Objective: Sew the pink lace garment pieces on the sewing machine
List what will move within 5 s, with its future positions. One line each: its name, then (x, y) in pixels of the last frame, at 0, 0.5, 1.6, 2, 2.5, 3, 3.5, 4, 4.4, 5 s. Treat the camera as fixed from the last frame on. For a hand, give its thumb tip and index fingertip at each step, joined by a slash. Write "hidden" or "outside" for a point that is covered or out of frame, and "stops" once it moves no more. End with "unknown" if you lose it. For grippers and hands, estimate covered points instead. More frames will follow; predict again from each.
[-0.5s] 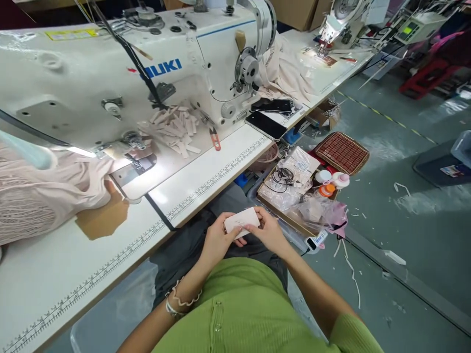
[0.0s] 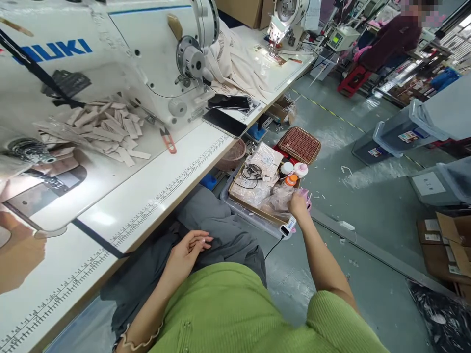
small stack of pale pink fabric pieces: (266, 209) (266, 209) (216, 239) (179, 242) (172, 249) (177, 247) (174, 259) (174, 240) (172, 263) (173, 252)
clear plastic bag with white label: (280, 202) hidden (212, 228) (180, 246) (167, 251) (170, 250) (164, 254) (165, 237) (162, 257) (162, 248)
left hand: (207, 237)/(207, 237) (211, 238)/(211, 241) (190, 234)/(187, 242) (159, 236)/(153, 248) (166, 240)/(154, 250) (175, 227)/(181, 224) (170, 226)/(178, 226) (168, 226)/(174, 236) (157, 228)/(175, 224) (151, 234)/(178, 228)

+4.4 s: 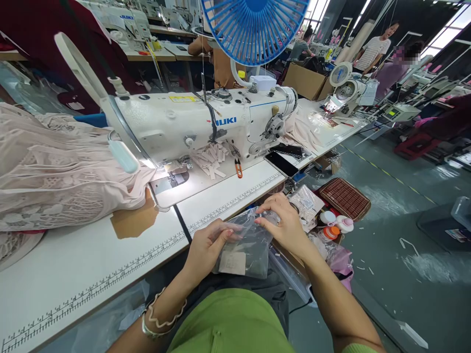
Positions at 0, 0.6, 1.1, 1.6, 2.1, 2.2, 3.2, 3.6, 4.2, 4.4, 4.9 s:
small stack of pale pink fabric pieces: (233, 262) (236, 253) (249, 243) (244, 237) (227, 238) (228, 241) (230, 240) (231, 241) (236, 236) (237, 240) (253, 239)
clear plastic bag with white label: (247, 248) (246, 241) (241, 242) (241, 231) (238, 232) (239, 233) (247, 231) (246, 234) (251, 231) (252, 230) (249, 223)
left hand: (234, 228)/(240, 231) (232, 231)/(240, 235) (234, 260)/(234, 208) (229, 210)/(226, 219) (231, 210)/(232, 215) (231, 211)/(232, 216) (236, 225)/(239, 224) (247, 228)/(242, 225) (239, 228)/(234, 235) (244, 227)/(239, 236) (208, 244)/(200, 225)
right hand: (256, 215)/(259, 215) (256, 209)/(260, 218) (251, 217)/(253, 225) (248, 227)/(253, 228) (251, 218)/(252, 217) (252, 215)/(249, 214) (259, 215)/(263, 212) (263, 211)/(264, 219) (269, 210)/(269, 218) (291, 220)/(270, 198) (270, 226)/(273, 228)

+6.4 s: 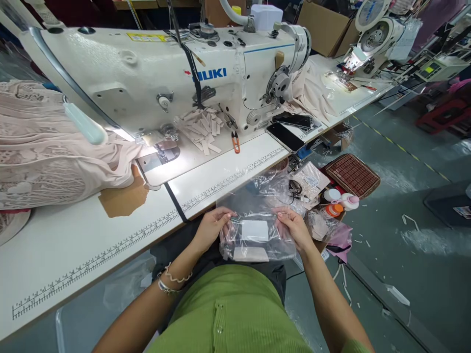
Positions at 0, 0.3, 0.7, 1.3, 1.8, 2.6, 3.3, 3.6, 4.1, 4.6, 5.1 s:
small stack of pale pink fabric pieces: (250, 254) (247, 240) (248, 239) (250, 245) (249, 235) (248, 228) (247, 231) (245, 228) (250, 227) (249, 241) (249, 227)
clear plastic bag with white label: (255, 224) (250, 220) (253, 237) (253, 241) (256, 229) (250, 225) (243, 231) (243, 231) (249, 231) (249, 245) (247, 233)
left hand: (234, 215)/(237, 216) (235, 223)/(239, 223) (225, 229)/(235, 234) (239, 255)/(238, 231) (238, 222)/(236, 225) (234, 209)/(229, 213) (236, 220)/(228, 222) (235, 225)/(233, 219) (228, 224)/(236, 227) (231, 242)/(230, 242) (224, 232)/(231, 232)
right hand: (276, 214)/(272, 212) (272, 218)/(269, 218) (281, 215)/(276, 212) (273, 236)/(284, 246) unknown

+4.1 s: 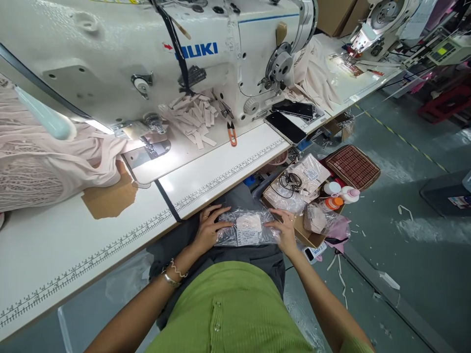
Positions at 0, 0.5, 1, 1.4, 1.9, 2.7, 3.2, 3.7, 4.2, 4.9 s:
small stack of pale pink fabric pieces: (249, 224) (248, 238) (248, 224) (248, 226) (249, 223) (254, 231) (256, 228) (250, 230) (246, 235) (251, 231)
clear plastic bag with white label: (248, 227) (248, 242) (246, 230) (246, 231) (247, 228) (246, 225) (248, 224) (250, 226) (243, 238) (249, 235)
left hand: (226, 221)/(234, 224) (229, 239)/(228, 239) (222, 229)/(229, 229) (221, 232)/(231, 231) (222, 232)/(232, 235) (252, 245)/(260, 236) (254, 242)/(263, 232) (235, 212)/(245, 200) (222, 227)/(229, 231) (228, 228)/(225, 222)
right hand: (271, 222)/(265, 225) (267, 240)/(264, 242) (278, 235)/(264, 231) (263, 212)/(261, 215) (259, 206)/(257, 209) (263, 203)/(262, 207) (267, 205)/(264, 207) (269, 228)/(259, 227) (267, 240)/(257, 238) (272, 226)/(271, 225)

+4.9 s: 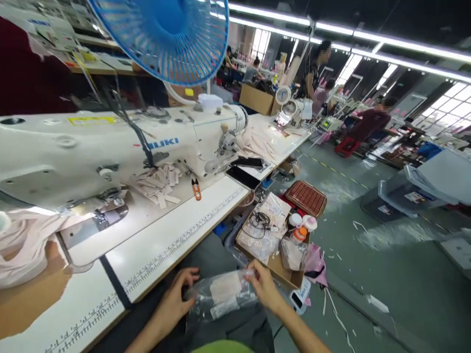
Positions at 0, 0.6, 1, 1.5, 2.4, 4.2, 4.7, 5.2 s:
small stack of pale pink fabric pieces: (225, 287) (233, 268) (268, 262) (268, 260) hidden hidden hidden hidden
clear plastic bag with white label: (223, 294) (234, 276) (265, 264) (269, 257) (258, 236) stops
left hand: (198, 292)/(193, 286) (224, 278)/(222, 284) (245, 257)/(246, 261) (255, 226)/(260, 223) (252, 220)/(263, 214) (235, 252)/(239, 254) stops
right hand: (247, 274)/(246, 273) (261, 248)/(257, 254) (264, 256)/(265, 256) (268, 255)/(266, 254) (258, 223)/(261, 223) (283, 211)/(285, 211) (276, 191)/(278, 193) unknown

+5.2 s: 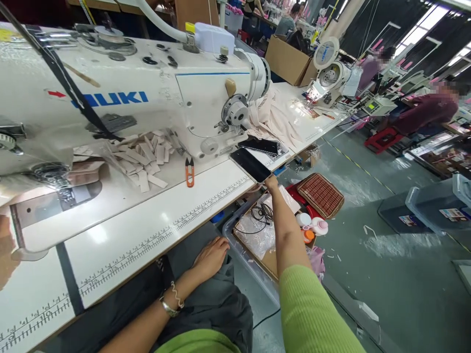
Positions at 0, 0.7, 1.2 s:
plastic packet full of pink pieces: (288, 201) (281, 205) (308, 228)

